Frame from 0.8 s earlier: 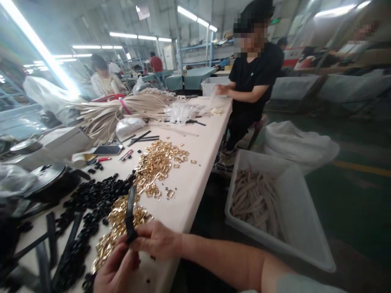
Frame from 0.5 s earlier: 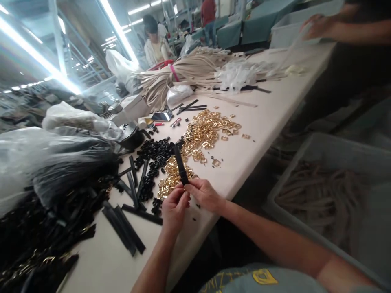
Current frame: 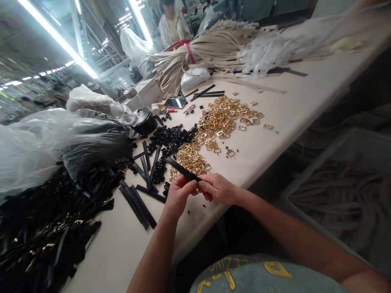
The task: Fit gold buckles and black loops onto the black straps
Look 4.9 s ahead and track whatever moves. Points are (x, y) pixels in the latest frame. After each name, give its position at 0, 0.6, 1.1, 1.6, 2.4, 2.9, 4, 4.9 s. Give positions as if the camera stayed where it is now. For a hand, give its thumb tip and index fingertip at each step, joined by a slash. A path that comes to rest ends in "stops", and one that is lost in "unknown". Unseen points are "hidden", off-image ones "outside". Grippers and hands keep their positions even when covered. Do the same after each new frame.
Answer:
black strap with gold buckle: (184, 171) (186, 170) (187, 167) (189, 164) (189, 165) (190, 162) (190, 161) (187, 172)
small black loop: hidden hidden (164, 192) (184, 178) (194, 176) (190, 177) (198, 177) (194, 175)
left hand: (196, 181)/(196, 176) (184, 175)/(185, 174) (164, 194)/(163, 193) (186, 181)/(183, 185) (197, 180)/(196, 179) (190, 177)/(190, 175) (199, 181)/(196, 178) (185, 172)/(184, 173)
right hand: (197, 183)/(201, 193) (199, 179)/(201, 188) (199, 178)/(202, 185) (197, 177)/(201, 185) (198, 177)/(200, 183) (199, 174)/(199, 183) (202, 182)/(194, 182) (199, 181)/(200, 186)

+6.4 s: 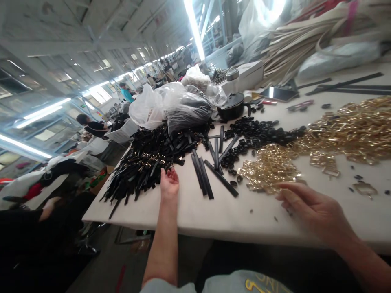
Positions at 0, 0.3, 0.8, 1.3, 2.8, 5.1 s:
flat black strap: (198, 174) (198, 174) (198, 173) (203, 165) (312, 206) (319, 209)
left hand: (169, 164)/(172, 172) (206, 176)/(199, 168) (202, 174)/(192, 161) (207, 168)/(205, 165) (282, 187)/(278, 175) outside
right hand: (283, 190)/(279, 187) (283, 191)/(278, 188) (284, 191)/(276, 189) (291, 191)/(282, 186) (285, 199)/(286, 194) (298, 195)/(293, 198)

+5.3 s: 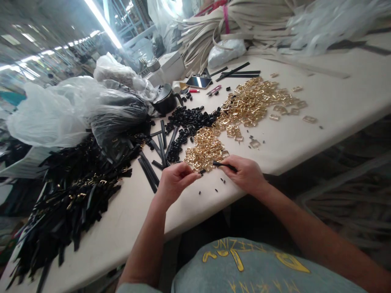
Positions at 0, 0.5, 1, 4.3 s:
flat black strap: (236, 169) (236, 170) (235, 170) (215, 169)
small black loop: hidden (181, 173) (186, 167) (220, 168)
left hand: (201, 175)/(192, 180) (183, 176)/(185, 173) (185, 170)/(190, 166) (216, 171)/(211, 164)

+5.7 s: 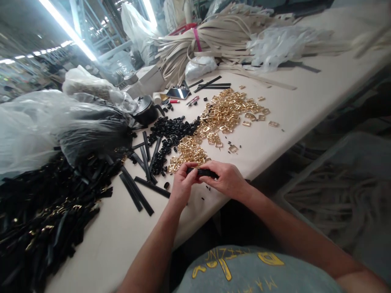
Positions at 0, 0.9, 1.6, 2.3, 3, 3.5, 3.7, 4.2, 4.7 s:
flat black strap: (212, 174) (226, 172) (226, 172) (212, 175) (219, 172) (222, 174) (216, 176) (214, 177) (212, 177)
small black loop: (200, 173) (220, 169) (219, 170) (207, 173) hidden hidden hidden hidden hidden
gold buckle: hidden (176, 173) (180, 173) (181, 171) (186, 170) (194, 175) (195, 175) (200, 177) (201, 176)
left hand: (198, 168)/(197, 166) (176, 174)/(175, 175) (181, 170)/(181, 173) (179, 166)/(176, 168) (186, 171)/(181, 174) (197, 181)/(191, 175) (197, 178)/(190, 174) (201, 182)/(195, 175) (202, 178)/(196, 172)
right hand: (202, 177)/(199, 170) (212, 168)/(211, 170) (211, 169)/(210, 170) (197, 172)/(195, 175) (198, 173)/(199, 175) (198, 178)/(203, 181) (201, 177)/(201, 176) (205, 176)/(203, 179) (205, 174)/(204, 177)

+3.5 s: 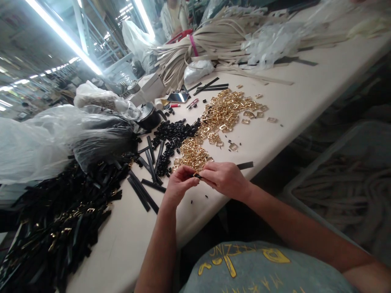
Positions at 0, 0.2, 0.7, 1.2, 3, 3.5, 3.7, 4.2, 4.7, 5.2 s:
flat black strap: (222, 171) (217, 174) (215, 175) (213, 175) hidden hidden hidden (205, 175) (206, 172) (200, 159)
right hand: (200, 177)/(205, 180) (203, 176)/(203, 174) (207, 174)/(205, 177) (207, 172)/(205, 175) unknown

